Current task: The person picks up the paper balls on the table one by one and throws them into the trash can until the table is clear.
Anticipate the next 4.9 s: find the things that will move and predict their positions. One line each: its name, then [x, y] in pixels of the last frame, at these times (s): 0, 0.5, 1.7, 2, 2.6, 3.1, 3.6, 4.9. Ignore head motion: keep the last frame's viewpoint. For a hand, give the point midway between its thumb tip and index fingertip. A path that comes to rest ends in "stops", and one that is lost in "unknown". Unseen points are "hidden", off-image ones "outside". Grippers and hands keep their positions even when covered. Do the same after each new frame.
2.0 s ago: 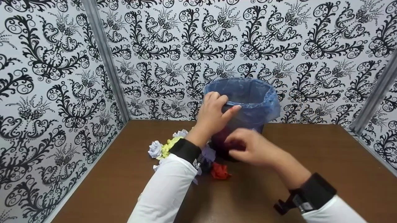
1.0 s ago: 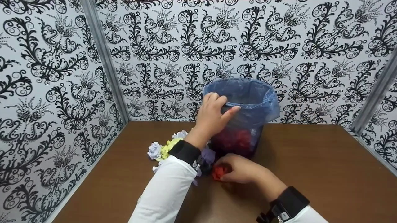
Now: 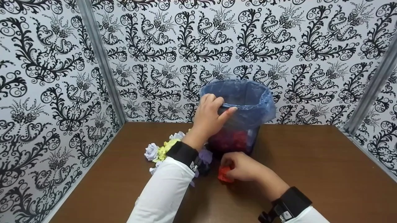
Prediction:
red paper ball: [225, 175] [230, 169] [264, 120] [268, 91] [256, 75] [243, 88] [244, 96] hidden
right hand: [226, 173] [230, 167] [268, 120] [272, 93] [255, 76] [245, 87] [243, 92] [246, 111]

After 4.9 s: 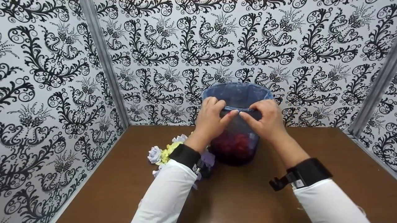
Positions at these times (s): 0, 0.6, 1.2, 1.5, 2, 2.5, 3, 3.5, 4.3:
left hand: [231, 113] [231, 114] [231, 114] [231, 114] [231, 114] [232, 115] [212, 113] [178, 138] [169, 157]

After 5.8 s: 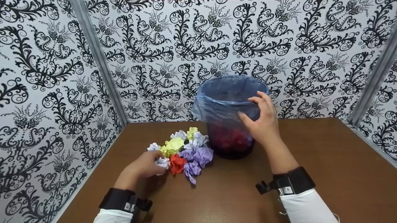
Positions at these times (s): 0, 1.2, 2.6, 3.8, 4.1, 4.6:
white paper ball: [163, 164] [152, 143] [190, 72] [217, 83] hidden hidden
left hand: [164, 169] [158, 145] [197, 76] [223, 88] [225, 85] [206, 81]

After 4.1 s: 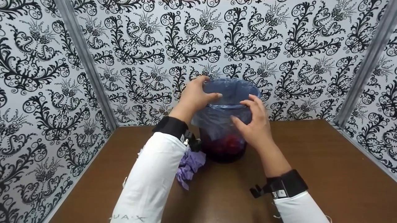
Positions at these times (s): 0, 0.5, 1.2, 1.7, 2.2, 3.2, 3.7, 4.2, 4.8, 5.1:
white paper ball: hidden hidden [145, 157] [145, 157] [145, 157] [138, 152] [132, 141] [131, 118] [152, 84] [168, 78]
left hand: [217, 88] [198, 84] [151, 123] [149, 148] [148, 158] [141, 154] [136, 142] [136, 120] [157, 87] [173, 80]

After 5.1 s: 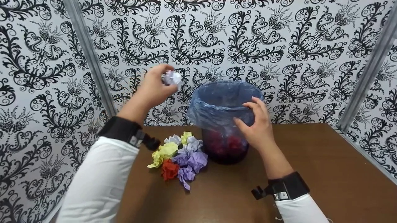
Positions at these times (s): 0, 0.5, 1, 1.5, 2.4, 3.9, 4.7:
white paper ball: [172, 79] [198, 81] [214, 87] [217, 96] hidden hidden hidden
left hand: [177, 81] [203, 82] [217, 89] [219, 95] [185, 101] [163, 155] [158, 158]

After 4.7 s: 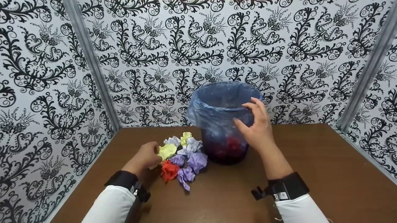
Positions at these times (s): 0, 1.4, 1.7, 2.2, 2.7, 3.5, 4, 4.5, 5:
yellow paper ball: [155, 164] [151, 137] [150, 124] [155, 96] [175, 74] [215, 71] [221, 82] [225, 104] hidden
left hand: [158, 159] [145, 140] [144, 127] [149, 101] [172, 80] [213, 78] [220, 87] [223, 93] [210, 89]

